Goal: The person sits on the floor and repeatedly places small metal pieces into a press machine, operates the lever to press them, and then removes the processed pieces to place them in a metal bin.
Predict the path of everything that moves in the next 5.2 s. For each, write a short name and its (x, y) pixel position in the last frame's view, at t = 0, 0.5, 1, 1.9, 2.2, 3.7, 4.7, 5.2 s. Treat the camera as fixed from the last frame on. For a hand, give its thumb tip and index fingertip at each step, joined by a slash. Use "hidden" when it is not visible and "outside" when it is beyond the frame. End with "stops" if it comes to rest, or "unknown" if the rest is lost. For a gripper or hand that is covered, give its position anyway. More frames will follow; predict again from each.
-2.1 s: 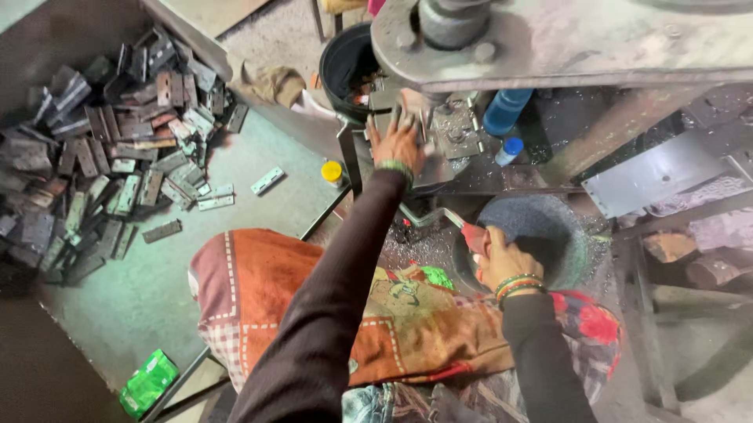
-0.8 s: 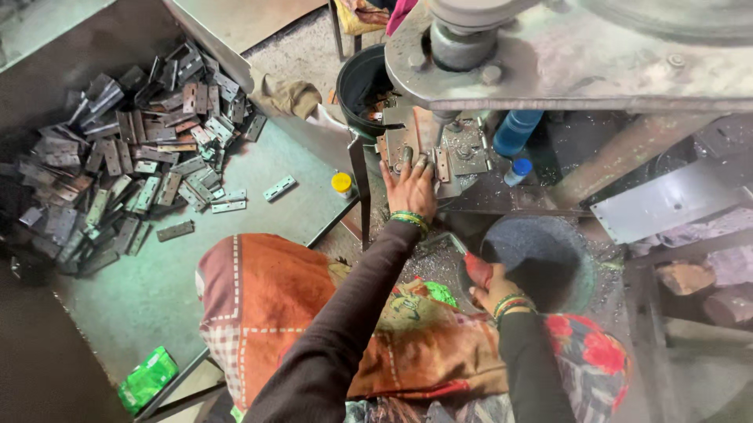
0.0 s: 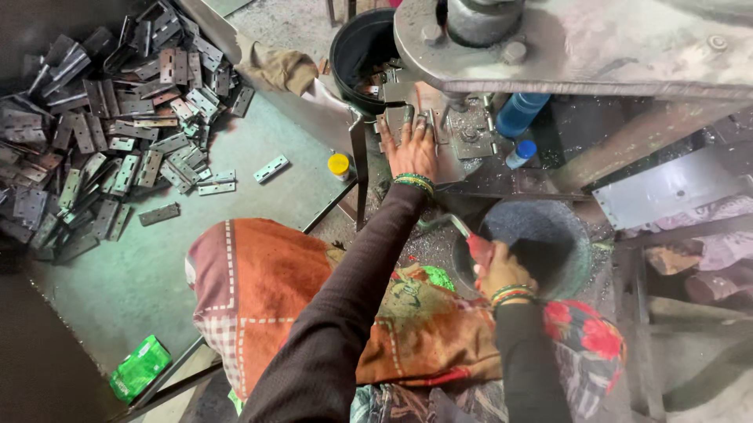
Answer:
brownish steel hinge: (440, 127) (437, 117) (429, 112) hidden hidden hidden hidden hidden
shiny steel hinge: (271, 169) (271, 169) (271, 169) (272, 163) (277, 166) (287, 168) (289, 167) (419, 181)
left hand: (425, 141)/(426, 120) (422, 143)/(422, 122) (425, 151)/(428, 137) (269, 167)/(264, 153) (265, 162)/(266, 152) (289, 174)/(273, 161) (282, 165)/(274, 160) (418, 184)/(403, 169)

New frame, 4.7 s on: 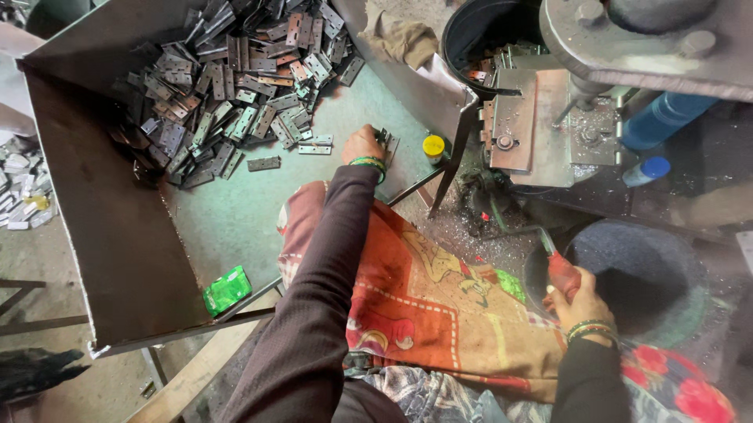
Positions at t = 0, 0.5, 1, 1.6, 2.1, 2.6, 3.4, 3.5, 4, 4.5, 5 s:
red-handled press lever: (564, 275) (564, 279) (566, 282) (559, 277) (552, 274) (551, 267) (561, 277) (568, 273) (557, 277) (559, 273) (563, 271)
shiny steel hinge: (386, 143) (528, 185) (559, 179) (554, 159) (552, 143) (558, 121) (563, 113) (562, 115) hidden hidden hidden
grey steel hinge: hidden hidden hidden hidden hidden hidden hidden hidden (575, 194) (560, 166) (556, 148)
left hand: (378, 140)/(372, 134) (522, 187)/(508, 168) (548, 191)/(545, 161) (543, 174)/(552, 149) (542, 157)/(541, 128) (532, 138)/(542, 106) (550, 129)/(553, 97) (556, 142)/(550, 107) (537, 197)/(558, 179) (559, 197)/(564, 169) (543, 157)/(537, 139)

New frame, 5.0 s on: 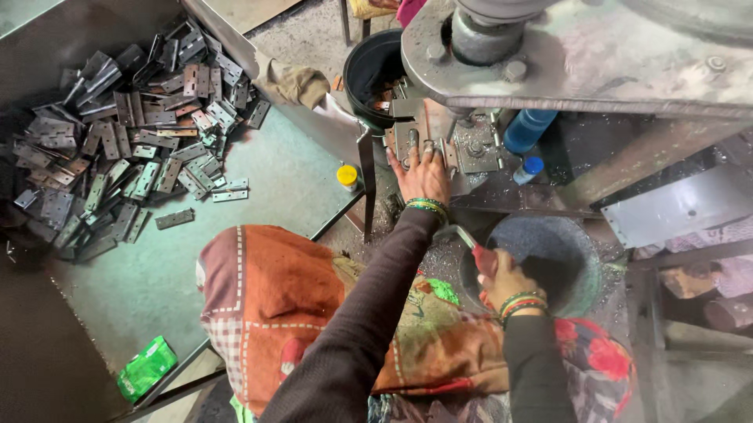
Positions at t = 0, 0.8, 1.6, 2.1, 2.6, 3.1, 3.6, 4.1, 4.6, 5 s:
grey steel hinge: (451, 155) (443, 123) (440, 124) hidden hidden hidden hidden hidden hidden hidden
handful of steel hinges: hidden hidden hidden hidden (189, 174) (148, 185) (202, 158) (278, 178) (294, 173) (294, 173)
small bunch of pale steel hinges: hidden hidden hidden hidden hidden hidden (160, 189) (160, 189) (161, 186) (223, 177)
left hand: (442, 165)/(435, 150) (430, 158)/(432, 134) (431, 164)/(431, 153) (410, 196)/(410, 175) (177, 220)/(142, 200) (153, 190)/(143, 173) (217, 167)/(211, 169) (265, 180)/(259, 162) (180, 207)/(146, 184) (222, 198)/(204, 176)
right hand: (484, 280)/(500, 255) (468, 279)/(483, 252) (479, 280)/(494, 254) (478, 279)/(496, 252) (472, 275)/(491, 250) (462, 270)/(481, 247) (464, 272)/(484, 247) (468, 280)/(489, 256) stops

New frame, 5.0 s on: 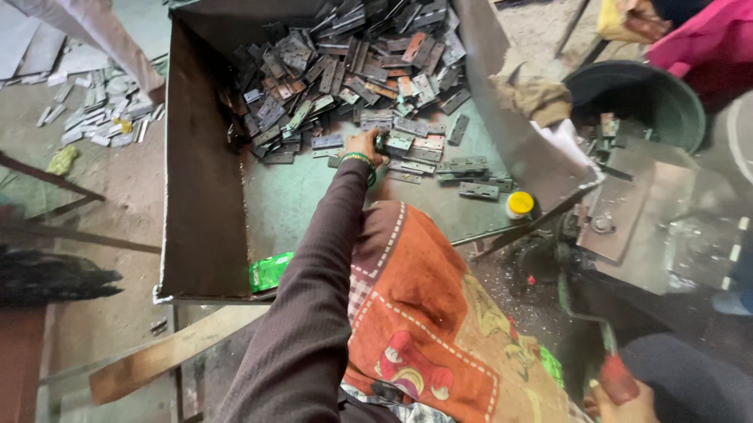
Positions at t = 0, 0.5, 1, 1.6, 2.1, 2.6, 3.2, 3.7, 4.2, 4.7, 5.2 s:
red-handled press lever: (618, 378) hidden hidden hidden (622, 366) (622, 362) (612, 370) (620, 364) (633, 376) stops
dark steel hinge: (339, 168) (336, 173) (346, 167) (346, 159) (402, 159) (466, 160) (474, 149) (453, 114) (462, 114) stops
left hand: (384, 161)/(379, 134) (330, 185)/(333, 162) (335, 175)/(338, 162) (343, 163)/(337, 158) (459, 154)/(456, 145) (469, 176)/(461, 161) (476, 155)/(461, 150) (463, 120)/(450, 117) (446, 109)/(450, 113) (471, 114)/(479, 125) (480, 117)/(481, 116)

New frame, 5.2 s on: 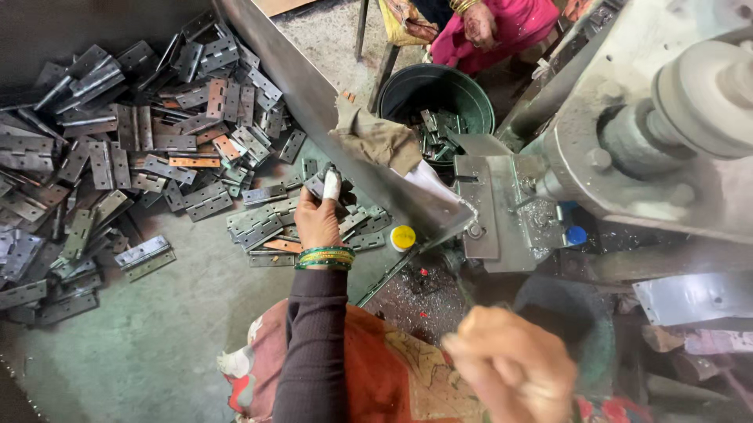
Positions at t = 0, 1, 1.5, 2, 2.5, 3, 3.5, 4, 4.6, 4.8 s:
dark steel hinge: (319, 184) (320, 181) (327, 178) (314, 176) (309, 184) (316, 176) (390, 191) (472, 265) (460, 246) (458, 241)
left hand: (331, 179)/(330, 173) (326, 180)/(330, 171) (336, 183)/(343, 177) (327, 187)/(329, 188) (300, 174)/(321, 177) (304, 174)/(317, 168) (407, 214)/(398, 187) (478, 265)/(478, 238) (470, 247)/(466, 222) (468, 244)/(464, 218)
right hand: (473, 369)/(460, 354) (595, 359)/(590, 276) (561, 390)/(651, 275) (601, 398)/(642, 337) (493, 390)/(504, 373) (465, 386)/(466, 353) (505, 387)/(500, 342) (573, 408)/(567, 373) outside outside

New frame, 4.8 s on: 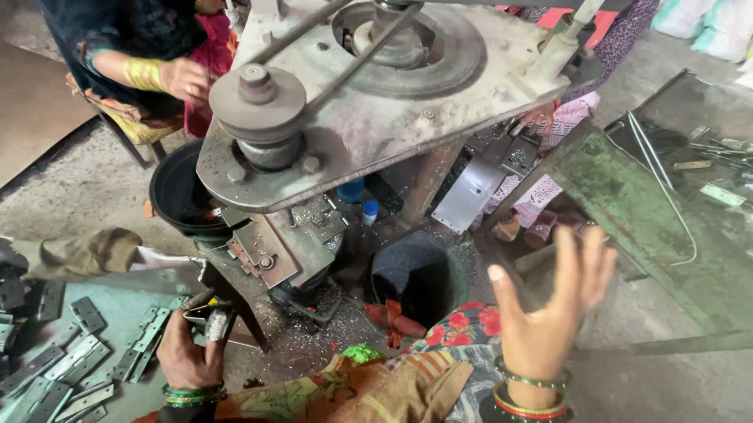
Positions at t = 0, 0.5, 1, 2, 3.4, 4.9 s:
dark steel hinge: (207, 318) (194, 315) (257, 332) (328, 333) (343, 344) (345, 344)
left hand: (218, 314)/(203, 295) (209, 312)/(191, 294) (272, 330)/(257, 313) (325, 332)/(320, 313) (331, 338)/(325, 318) (338, 336)/(346, 324)
right hand: (503, 273)/(579, 242) (510, 294)/(585, 278) (397, 301)/(402, 267) outside (348, 352)/(346, 349) (348, 365)/(343, 360)

